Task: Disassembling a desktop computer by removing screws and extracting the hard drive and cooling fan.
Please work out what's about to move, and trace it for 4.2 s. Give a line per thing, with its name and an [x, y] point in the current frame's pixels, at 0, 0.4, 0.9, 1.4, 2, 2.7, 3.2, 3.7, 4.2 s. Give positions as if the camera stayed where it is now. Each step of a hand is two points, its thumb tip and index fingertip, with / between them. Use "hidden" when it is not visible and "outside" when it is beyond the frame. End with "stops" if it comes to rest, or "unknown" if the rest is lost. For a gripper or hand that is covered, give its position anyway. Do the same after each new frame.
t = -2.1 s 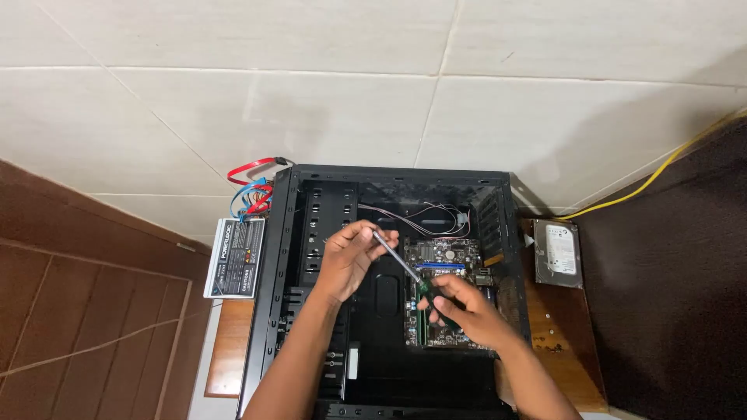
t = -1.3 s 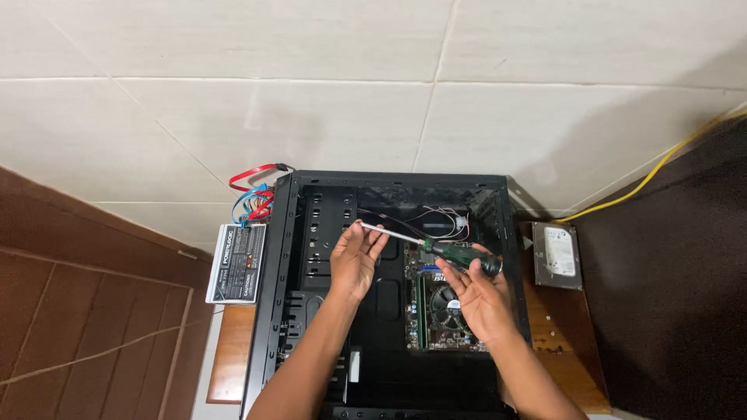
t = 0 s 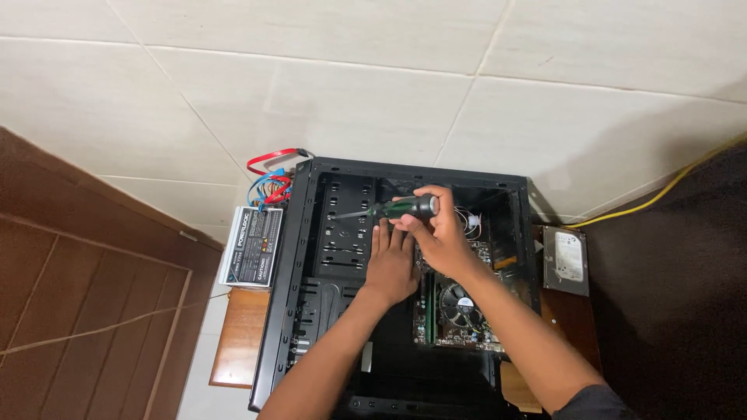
green-handled screwdriver: [391, 210] [367, 196] [329, 171] [314, 166] [327, 176] stops
right hand: [406, 215]/[415, 195] [376, 202]/[375, 174] [342, 167]/[311, 160] [301, 181]/[307, 153] [328, 168]/[313, 155] [332, 176]/[308, 165] [330, 160]/[312, 154] [337, 157]/[317, 155] [320, 165]/[317, 154]

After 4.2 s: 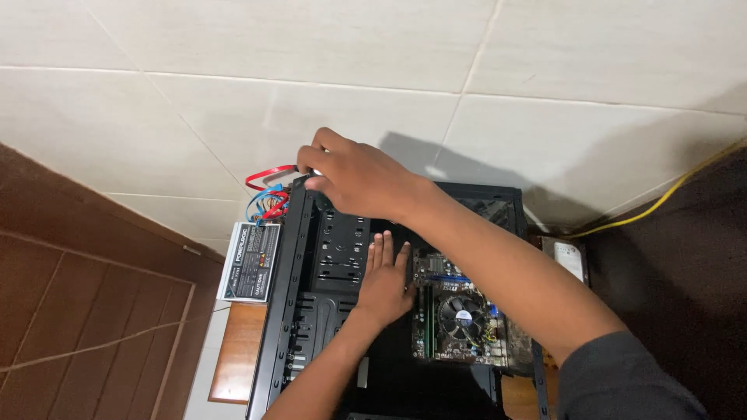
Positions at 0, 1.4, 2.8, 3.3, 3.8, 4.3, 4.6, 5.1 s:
right hand: [311, 182]/[308, 171] [322, 190]/[301, 184] [316, 183]/[303, 174] [308, 185]/[312, 163] [337, 179]/[312, 175] [309, 187]/[316, 161] [333, 176]/[311, 170] [312, 179]/[308, 165]

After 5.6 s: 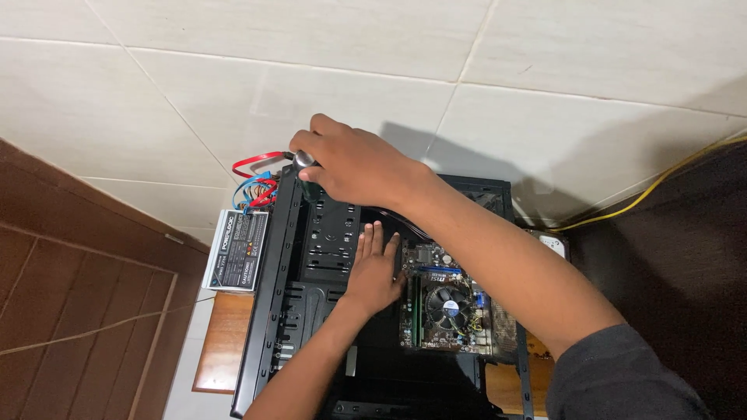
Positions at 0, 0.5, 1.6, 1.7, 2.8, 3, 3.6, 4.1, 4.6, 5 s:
right hand: [305, 173]/[299, 156] [317, 176]/[295, 167] [313, 180]/[306, 156] [306, 184]/[318, 162] [324, 174]/[300, 166] [307, 180]/[310, 158] [313, 179]/[305, 164] [308, 182]/[302, 161] [309, 180]/[315, 157] [311, 174]/[315, 158]

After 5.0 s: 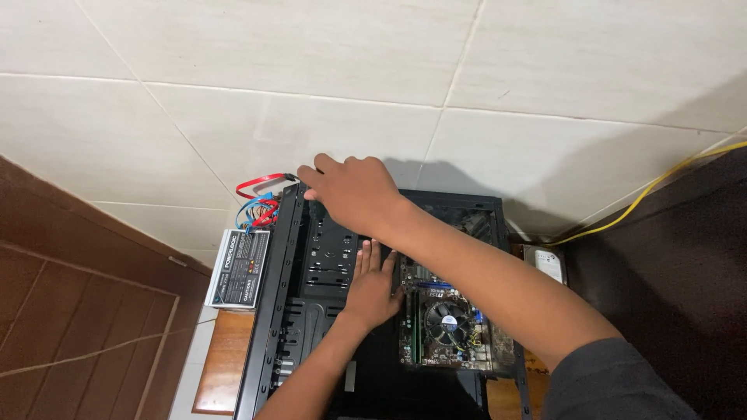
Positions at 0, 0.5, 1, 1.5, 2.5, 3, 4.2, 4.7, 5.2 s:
green-handled screwdriver: [310, 190] [305, 190] [304, 192] [302, 193] [465, 321] [545, 299] [547, 333] [533, 315] [564, 330]
left hand: [401, 289]/[392, 251] [401, 290]/[393, 251] [401, 292]/[392, 253] [401, 291]/[393, 253] [394, 289]/[392, 253] [374, 269]/[375, 242] [373, 273]/[374, 259] [373, 273]/[375, 256] [365, 276]/[373, 260]
right hand: [310, 192]/[314, 177] [300, 200]/[305, 176] [292, 213]/[298, 183] [295, 203]/[302, 179] [412, 383]/[402, 348] [501, 331]/[500, 316] [549, 362]/[551, 351] [546, 343]/[538, 341] [555, 345]/[556, 343]

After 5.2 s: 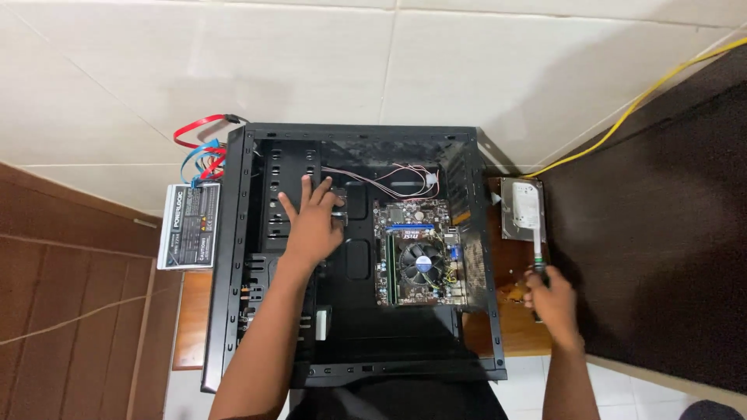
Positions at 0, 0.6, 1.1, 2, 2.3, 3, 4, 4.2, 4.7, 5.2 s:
hard drive with white label: [523, 209] [523, 209] [523, 209] [532, 210] [579, 197] [395, 242] [379, 240] [371, 237] [385, 233] [415, 211]
left hand: [332, 225]/[340, 208] [331, 223]/[339, 208] [334, 222]/[341, 208] [333, 227]/[341, 212] [339, 216]/[347, 201] [382, 249]/[376, 186] [347, 238]/[353, 180] [349, 227]/[348, 187] [383, 225]/[356, 205] [348, 219]/[353, 190]
right hand: [529, 278]/[530, 275] [502, 268]/[504, 268] [499, 263]/[501, 261] [512, 233]/[552, 220] [570, 238]/[554, 209] [404, 294]/[401, 239] [430, 226]/[373, 241] [438, 221]/[413, 220] [397, 250]/[398, 235] [423, 227]/[432, 215]

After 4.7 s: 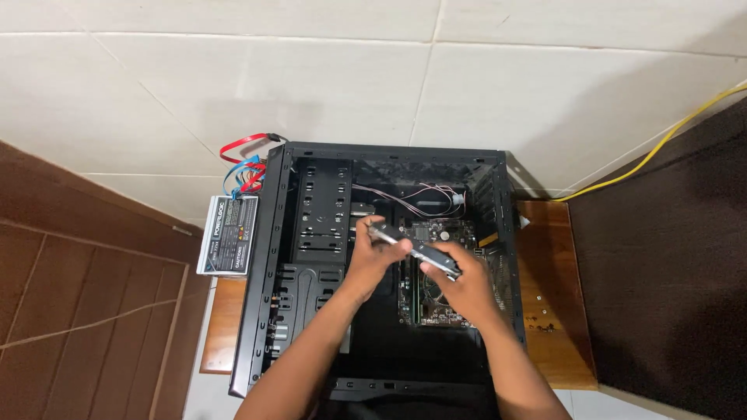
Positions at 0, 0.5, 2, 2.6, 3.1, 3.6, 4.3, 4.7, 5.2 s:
hard drive with white label: [414, 249] [442, 227] [399, 206] [398, 203] [383, 209] [368, 206] hidden hidden hidden
left hand: [410, 242]/[384, 222] [376, 234]/[382, 206] [387, 264]/[374, 222] [389, 264]/[373, 223] [388, 264]/[372, 223] [388, 263]/[372, 223] [380, 244]/[366, 200] [382, 239]/[366, 195] [385, 238]/[367, 192]
right hand: [423, 267]/[425, 252] [450, 246]/[459, 235] [410, 211]/[410, 198] [406, 210]/[404, 195] [390, 214]/[384, 199] [374, 201]/[362, 192] [365, 197]/[359, 192] [364, 191]/[357, 192] [366, 190]/[359, 190]

